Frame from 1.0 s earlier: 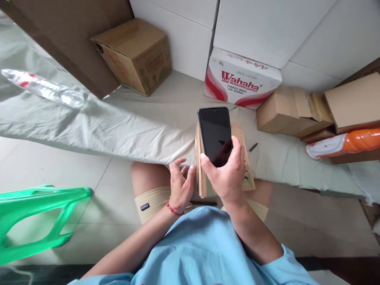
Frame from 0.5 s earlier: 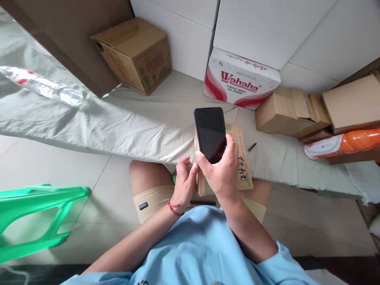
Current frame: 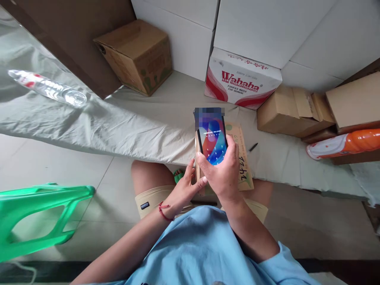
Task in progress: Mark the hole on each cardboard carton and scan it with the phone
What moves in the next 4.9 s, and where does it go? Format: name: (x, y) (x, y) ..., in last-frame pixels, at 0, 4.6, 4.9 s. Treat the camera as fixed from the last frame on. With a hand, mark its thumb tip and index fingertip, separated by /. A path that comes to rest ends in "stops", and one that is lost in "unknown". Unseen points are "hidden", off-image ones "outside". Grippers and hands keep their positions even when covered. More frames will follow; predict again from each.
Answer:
black smartphone: (211, 137) (274, 158) hidden
large green-printed carton marked 2422: (229, 161) (100, 88) (100, 88)
right hand: (199, 153)/(222, 135) (285, 121)/(315, 118) unknown

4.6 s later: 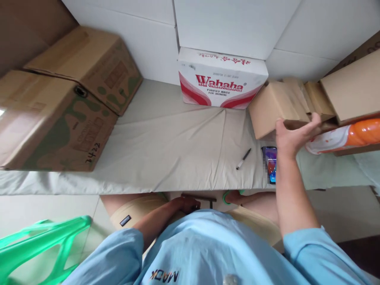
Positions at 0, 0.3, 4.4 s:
small plain brown carton: (273, 109) hidden (214, 192)

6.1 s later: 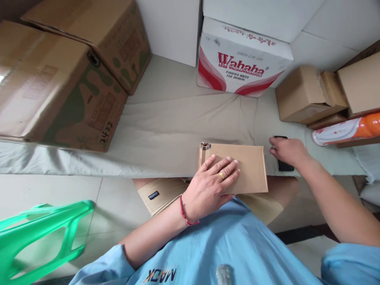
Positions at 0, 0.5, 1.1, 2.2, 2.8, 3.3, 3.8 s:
black and clear marker pen: (258, 143) (233, 130) (227, 137) (224, 135) (275, 139) (271, 145) (271, 145)
left hand: (237, 196)/(241, 172) (236, 193)/(243, 171) (220, 183)/(222, 171) (200, 181)/(212, 163) (204, 198)/(204, 164) (196, 174)/(196, 169) (211, 179)/(201, 164)
right hand: (272, 146)/(273, 146) (216, 141)/(218, 140) (214, 141)/(213, 146) (219, 138)/(217, 145) (270, 136)/(267, 133) (265, 146)/(259, 144) (272, 155)/(292, 152)

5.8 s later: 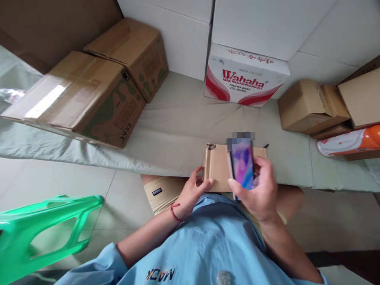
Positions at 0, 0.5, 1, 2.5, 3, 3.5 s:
black smartphone: (242, 164) (302, 171) (300, 165) (289, 156) stops
small taped brown carton: (305, 106) (305, 106) (305, 106) (302, 106) (316, 109) (239, 164)
right hand: (231, 178)/(251, 159) (290, 173)/(307, 167) (283, 165)/(304, 166) (289, 121)/(326, 112) (336, 136)/(340, 135) (278, 168)/(266, 163)

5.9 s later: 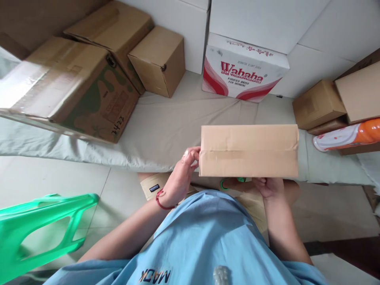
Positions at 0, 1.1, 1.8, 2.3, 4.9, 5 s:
small taped brown carton: (249, 150) (226, 137) (231, 155) (226, 149) (226, 138) (228, 138)
left hand: (190, 148)/(203, 165) (213, 177)/(215, 162) (203, 162)/(205, 134) (203, 142)/(194, 135) (239, 159)/(248, 162) (238, 163)/(247, 166)
right hand: (265, 161)/(262, 166) (245, 166)/(241, 176) (263, 162)/(257, 158) (265, 155)/(254, 148) (218, 179)/(223, 188) (222, 182)/(227, 191)

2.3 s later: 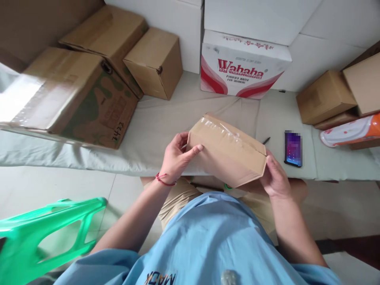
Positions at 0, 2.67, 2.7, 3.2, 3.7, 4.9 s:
small taped brown carton: (227, 150) (227, 140) (229, 139) (237, 146) (235, 145) (233, 146)
black and clear marker pen: (265, 142) (265, 142) (265, 142) (267, 140) hidden (288, 102)
left hand: (203, 145)/(194, 137) (240, 163)/(249, 166) (240, 167)/(249, 171) (258, 182)/(265, 162) (250, 174)/(263, 155) (251, 173)/(261, 156)
right hand: (269, 156)/(257, 148) (221, 181)/(227, 190) (225, 184)/(231, 193) (268, 150)/(263, 144) unknown

